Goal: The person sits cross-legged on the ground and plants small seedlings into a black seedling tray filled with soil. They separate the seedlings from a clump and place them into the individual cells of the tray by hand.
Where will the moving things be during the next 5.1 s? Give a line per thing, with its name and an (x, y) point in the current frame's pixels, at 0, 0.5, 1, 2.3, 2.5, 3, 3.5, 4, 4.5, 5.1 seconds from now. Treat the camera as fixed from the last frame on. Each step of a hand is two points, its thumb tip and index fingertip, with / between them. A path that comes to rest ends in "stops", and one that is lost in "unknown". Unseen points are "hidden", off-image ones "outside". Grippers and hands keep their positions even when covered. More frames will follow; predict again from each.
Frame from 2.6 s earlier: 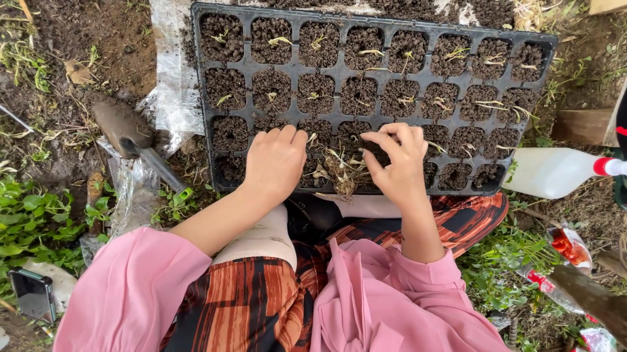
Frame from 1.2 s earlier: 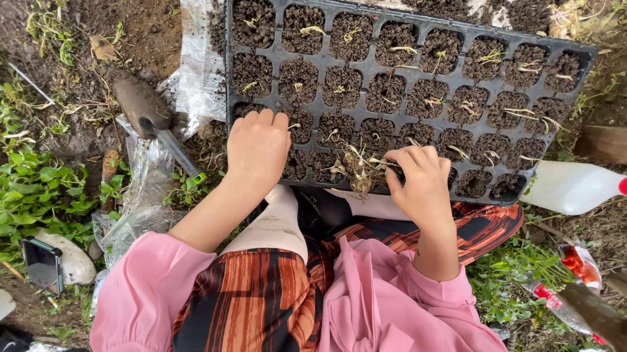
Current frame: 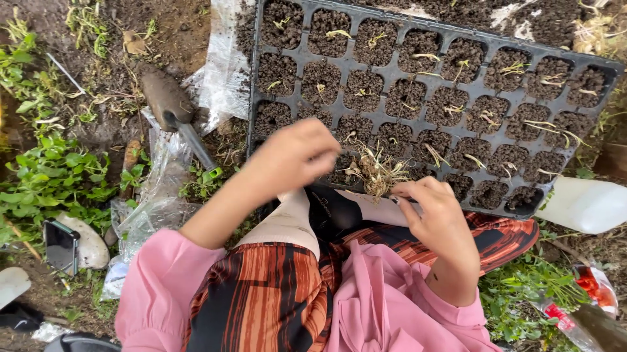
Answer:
tangled clump of seedlings: (376, 172) (376, 172) (367, 169) (390, 180) (385, 180) (385, 179) (382, 180) (385, 177) (381, 167) (369, 168)
left hand: (331, 156)/(333, 154) (263, 125)/(267, 119) (265, 123)/(268, 112) (383, 182)/(387, 177) (375, 181)/(379, 178) (366, 170)/(367, 174) (368, 173)/(372, 170) (362, 165)/(367, 165) (361, 179)/(366, 176) (281, 171)/(288, 161)
right hand: (400, 199)/(395, 191) (403, 193)/(397, 185) (365, 179)/(371, 171) (399, 183)/(394, 182) (394, 185)/(391, 181) (403, 185)/(411, 166) (386, 180)/(388, 175) (411, 188)/(411, 184) (374, 188)/(376, 181) (361, 190)/(360, 193)

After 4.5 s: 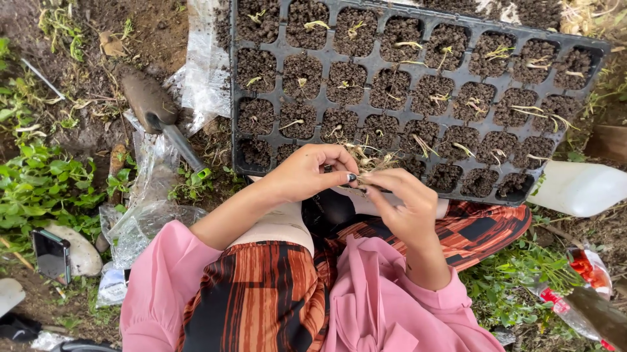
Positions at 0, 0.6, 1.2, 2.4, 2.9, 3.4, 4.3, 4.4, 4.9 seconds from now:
tangled clump of seedlings: (370, 164) (358, 166) (358, 166) (358, 166) (358, 166) (358, 166) (358, 166) (358, 166) (370, 184)
pale curved seedling: hidden (281, 169) (250, 155) (312, 199) (284, 162) (288, 159) (297, 154) stops
left hand: (351, 177)/(356, 174) (269, 172)/(275, 162) (239, 158)/(242, 152) (306, 203)/(313, 194) (279, 163)/(277, 165) (296, 152)/(290, 153) (309, 190)/(299, 198) stops
right hand: (364, 186)/(365, 179) (350, 188)/(350, 191) (363, 180)/(367, 178) (324, 201)/(325, 197) (371, 182)/(373, 179) (377, 182)/(388, 163) (369, 223)/(366, 209) (373, 203)/(374, 189) (367, 206)/(359, 204)

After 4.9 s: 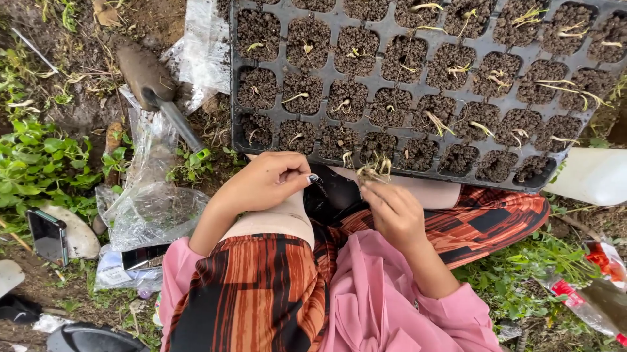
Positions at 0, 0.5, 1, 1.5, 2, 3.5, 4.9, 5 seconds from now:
tangled clump of seedlings: (374, 170) (360, 176) stops
left hand: (308, 179)/(300, 186) (308, 180)/(300, 186) (309, 181)/(300, 187) (309, 182)/(301, 187) (310, 182)/(299, 189) (285, 169)/(291, 172) (267, 134)/(277, 137) (268, 135)/(278, 137)
right hand: (371, 194)/(362, 191) (370, 194)/(365, 185) (345, 195)/(340, 175) (350, 206)/(341, 194) (356, 183)/(351, 169) (358, 216)/(352, 213) (327, 200)/(314, 195) (336, 218)/(328, 218)

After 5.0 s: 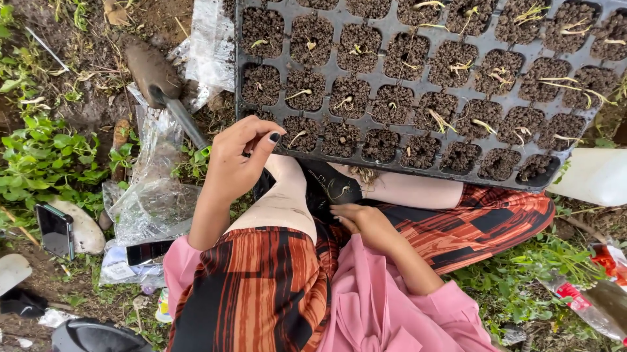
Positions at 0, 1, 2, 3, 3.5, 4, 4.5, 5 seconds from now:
short yellow-green seedling: hidden (365, 196) (313, 152) (338, 144) (337, 145) (336, 146) (335, 139) (335, 139)
thin forked seedling: hidden (378, 203) (372, 202) (367, 205) (374, 195) (380, 150) stops
left hand: (273, 131)/(284, 134) (327, 178)/(338, 173) (310, 161)/(317, 160) (332, 138)/(341, 137) (340, 134)/(343, 140) (335, 143)/(341, 137) (326, 143)/(330, 132) (324, 141)/(330, 133)
right hand: (340, 216)/(333, 216) (388, 197)/(385, 191) (377, 194)/(373, 185) (371, 197)/(367, 193) (382, 188)/(381, 184) (390, 155)/(383, 156) (387, 187)/(399, 187) (359, 165)/(363, 178)

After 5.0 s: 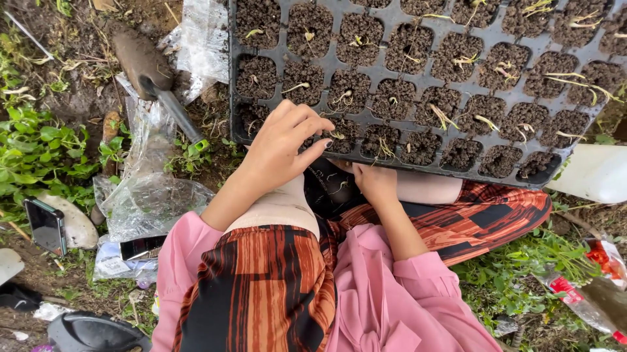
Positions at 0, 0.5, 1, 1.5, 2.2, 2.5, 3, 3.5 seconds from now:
green-tipped seedling: hidden (366, 205) (427, 157) (433, 155) stops
small pale seedling: hidden hidden hidden hidden hidden hidden (361, 198) (469, 174)
right hand: (359, 160)/(363, 173) (369, 206)/(363, 201) (439, 160)/(434, 157) (423, 150)/(428, 143) (358, 163)/(358, 162) (352, 166)/(354, 163) (370, 193)/(365, 190) (471, 181)/(480, 170)

